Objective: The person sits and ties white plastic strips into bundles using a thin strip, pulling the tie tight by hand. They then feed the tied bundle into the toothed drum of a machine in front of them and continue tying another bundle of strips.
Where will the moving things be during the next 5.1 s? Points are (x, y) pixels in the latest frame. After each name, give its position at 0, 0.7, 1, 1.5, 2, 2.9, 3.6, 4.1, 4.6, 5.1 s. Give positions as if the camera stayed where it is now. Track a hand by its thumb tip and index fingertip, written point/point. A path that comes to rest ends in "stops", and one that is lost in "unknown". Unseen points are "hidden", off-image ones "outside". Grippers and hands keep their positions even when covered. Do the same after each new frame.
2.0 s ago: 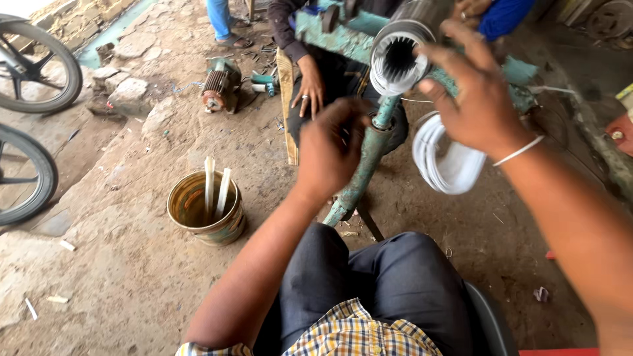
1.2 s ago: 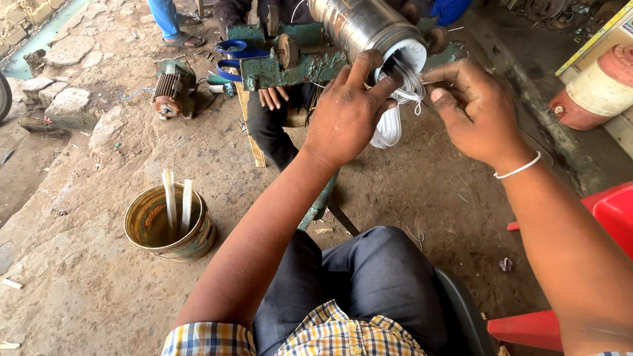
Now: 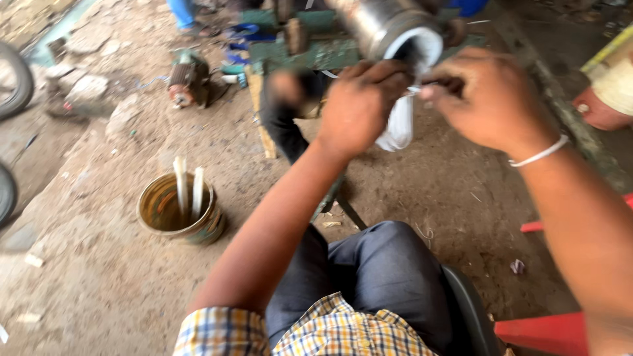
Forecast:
small white wire coil: (413, 84) (418, 80) (420, 78) (424, 75) (392, 80) (366, 90) (364, 89) (368, 93) (368, 101) (372, 99)
short white wire tie: (415, 90) hidden hidden hidden (419, 246) stops

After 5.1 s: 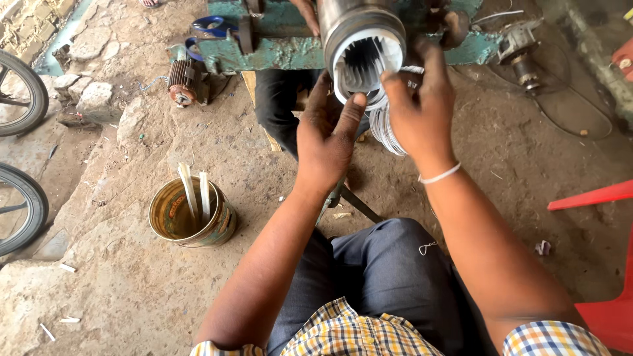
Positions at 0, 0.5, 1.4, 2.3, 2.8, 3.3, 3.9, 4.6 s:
steel cylindrical motor stator with toothed bore: (362, 38) (360, 40) (357, 34) (371, 10) (403, 16) (379, 38) (364, 46) (372, 52)
teal swivelling metal cradle: (346, 44) (346, 44) (346, 44) (400, 79) (309, 72) (347, 49) (363, 51) (363, 51)
small white wire coil: (362, 99) (360, 97) (355, 97) (263, 42) (263, 42) (388, 95) (355, 94) (373, 107)
tied white wire coil: (394, 124) (394, 124) (394, 124) (394, 124) (394, 124) (394, 124) (394, 124) (271, 136)
left hand: (360, 100)/(332, 66) (360, 97)/(328, 60) (351, 95)/(323, 60) (252, 107)/(235, 73) (288, 159)/(264, 123) (380, 102)/(327, 58) (336, 84)/(309, 46) (240, 109)/(232, 94)
right hand: (390, 77)/(408, 47) (391, 66)/(407, 30) (427, 52)/(448, 28) (350, 188)/(366, 120) (498, 130)/(495, 110) (406, 120)/(389, 106) (374, 126)/(363, 115) (404, 211)/(411, 192)

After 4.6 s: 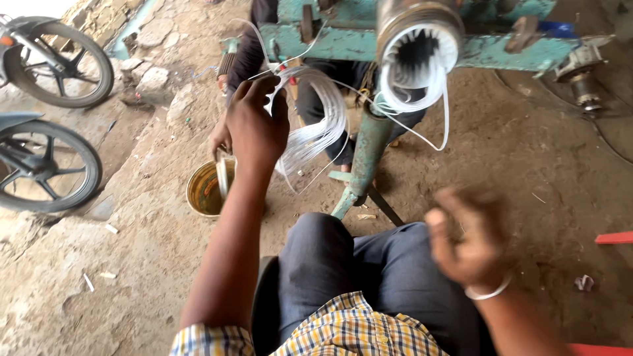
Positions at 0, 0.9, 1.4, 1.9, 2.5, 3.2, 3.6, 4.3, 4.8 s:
tied white wire coil: (309, 124) (343, 191) (388, 249) (418, 260) (441, 291) (445, 299) (457, 296) (452, 308) (447, 296)
white wire coil: (312, 121) (312, 121) (304, 118) (297, 133) (313, 231) (308, 223) (335, 222) (318, 228) (322, 188)
left hand: (283, 94)/(278, 79) (392, 191)/(395, 174) (430, 273)/(432, 257) (424, 286)/(418, 250) (306, 182)/(297, 172) (318, 193)/(315, 169) (287, 197)/(282, 200) (308, 186)/(311, 173) (304, 156)/(304, 157)
right hand: (432, 209)/(442, 191) (387, 208)/(386, 194) (338, 127)/(346, 121) (347, 125)/(347, 127) (330, 180)/(326, 181) (322, 168)/(330, 169) (354, 160)/(370, 167) (321, 180)/(324, 181) (344, 143)/(343, 151)

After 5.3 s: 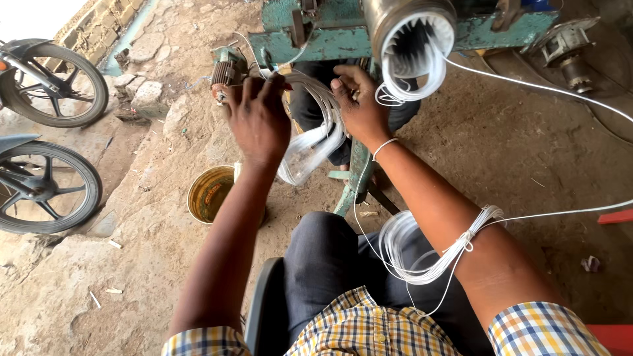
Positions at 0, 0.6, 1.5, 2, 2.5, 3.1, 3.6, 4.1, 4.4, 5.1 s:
tied white wire coil: (435, 247) (436, 291) (353, 231) (328, 214) (375, 166) (399, 264) (400, 274) (441, 285) (450, 308) (388, 248)
left hand: (277, 89)/(280, 78) (451, 296)/(493, 315) (507, 255)/(520, 244) (477, 235)/(507, 214) outside (441, 214)/(445, 192) (412, 223)/(412, 210) (448, 327)/(463, 288) (445, 324)/(477, 245) (278, 247)/(328, 165)
right hand: (332, 81)/(335, 73) (271, 195)/(272, 175) (552, 250)/(509, 210) (458, 203)/(476, 183) (493, 200)/(518, 185) (466, 206)/(445, 198) (454, 218)/(447, 190) (474, 217)/(482, 185) (416, 284)/(506, 174) (450, 305)/(466, 254)

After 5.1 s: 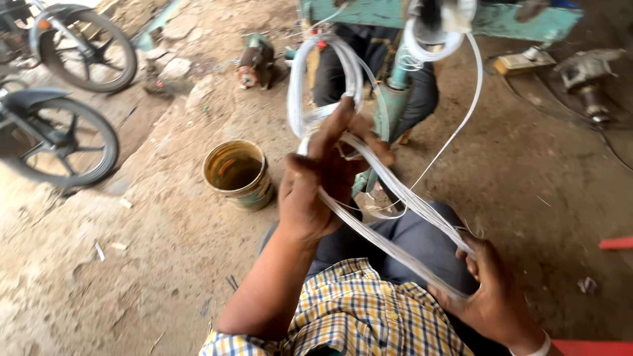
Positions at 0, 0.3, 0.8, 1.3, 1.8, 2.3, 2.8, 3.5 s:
tied white wire coil: (388, 213) (391, 214) (417, 270) (381, 243) (333, 219) (344, 212) (402, 211) (418, 223)
left hand: (293, 167)/(345, 114) (302, 130)/(359, 108) (356, 195)/(408, 188) (278, 175)/(357, 161) (197, 141)/(268, 120) (236, 104)/(297, 88) (454, 182)/(443, 165) (382, 171)/(386, 163)
right hand: (440, 288)/(462, 240) (432, 293)/(449, 254) (407, 199)/(387, 201) (394, 227)/(385, 227) (403, 240)/(409, 256) (383, 262)/(399, 257) (458, 184)/(441, 168) (502, 171)/(487, 189)

